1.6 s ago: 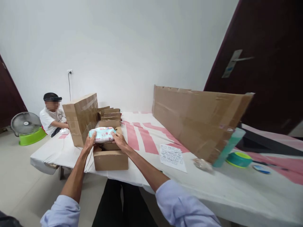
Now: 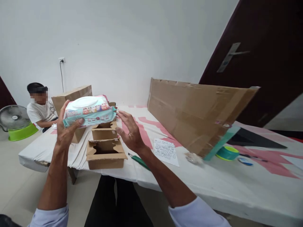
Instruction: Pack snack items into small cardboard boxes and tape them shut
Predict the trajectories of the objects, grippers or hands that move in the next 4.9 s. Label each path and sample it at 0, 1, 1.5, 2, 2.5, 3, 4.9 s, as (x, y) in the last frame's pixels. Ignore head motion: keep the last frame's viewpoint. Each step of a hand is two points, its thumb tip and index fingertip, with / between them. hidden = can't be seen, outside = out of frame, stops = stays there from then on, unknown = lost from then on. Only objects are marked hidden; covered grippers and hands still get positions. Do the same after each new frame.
white and teal soft packet: (89, 111) (112, 128) (114, 124) (111, 118) (115, 118) stops
small open cardboard box: (106, 154) (114, 162) (114, 161) (115, 159) (115, 158) (122, 147) (96, 123)
left hand: (82, 119)/(69, 102) (102, 141)/(98, 133) (103, 134)/(100, 128) (103, 125)/(99, 121) (102, 126)/(98, 122) (94, 145)/(93, 145) unknown
right hand: (117, 127)/(116, 114) (126, 149)/(123, 148) (128, 147)/(125, 147) (130, 148)/(128, 148) (135, 150)/(134, 149) (140, 140)/(139, 140) (146, 165)/(143, 159)

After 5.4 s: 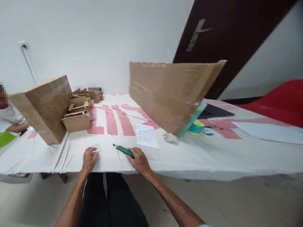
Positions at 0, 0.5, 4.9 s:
left hand: (95, 153)/(96, 150) (96, 160)/(98, 157) unknown

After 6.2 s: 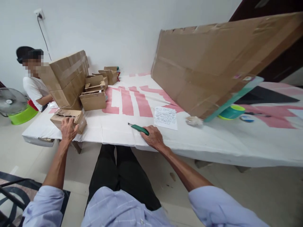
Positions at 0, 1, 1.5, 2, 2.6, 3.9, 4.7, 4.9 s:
small closed cardboard box with white stickers: (69, 120) (83, 121) (83, 123) (94, 125) (93, 124) (94, 126) (98, 128) (97, 125)
left hand: (77, 125)/(75, 120) (82, 123)/(80, 119) (72, 115)/(65, 111) (82, 115)/(79, 113) (81, 114)/(80, 114) unknown
right hand: (142, 132)/(141, 129) (142, 131)/(141, 128) (141, 130)/(141, 126) (115, 130)/(112, 127) (107, 132)/(104, 129) (107, 134)/(105, 134) (108, 136)/(108, 137) (108, 135)/(108, 136)

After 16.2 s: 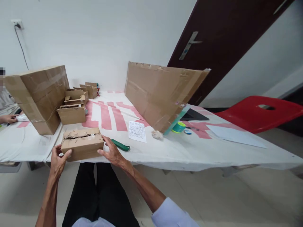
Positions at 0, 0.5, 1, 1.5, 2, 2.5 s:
small closed cardboard box with white stickers: (82, 144) (84, 146) (91, 148) (94, 147) (87, 146) (89, 147)
left hand: (70, 149)/(62, 146) (75, 158)/(67, 144) (81, 165)/(71, 145) (85, 166)/(74, 145) (87, 162)/(73, 144) (95, 159)/(80, 142)
right hand: (98, 151)/(100, 135) (100, 142)/(100, 136) unknown

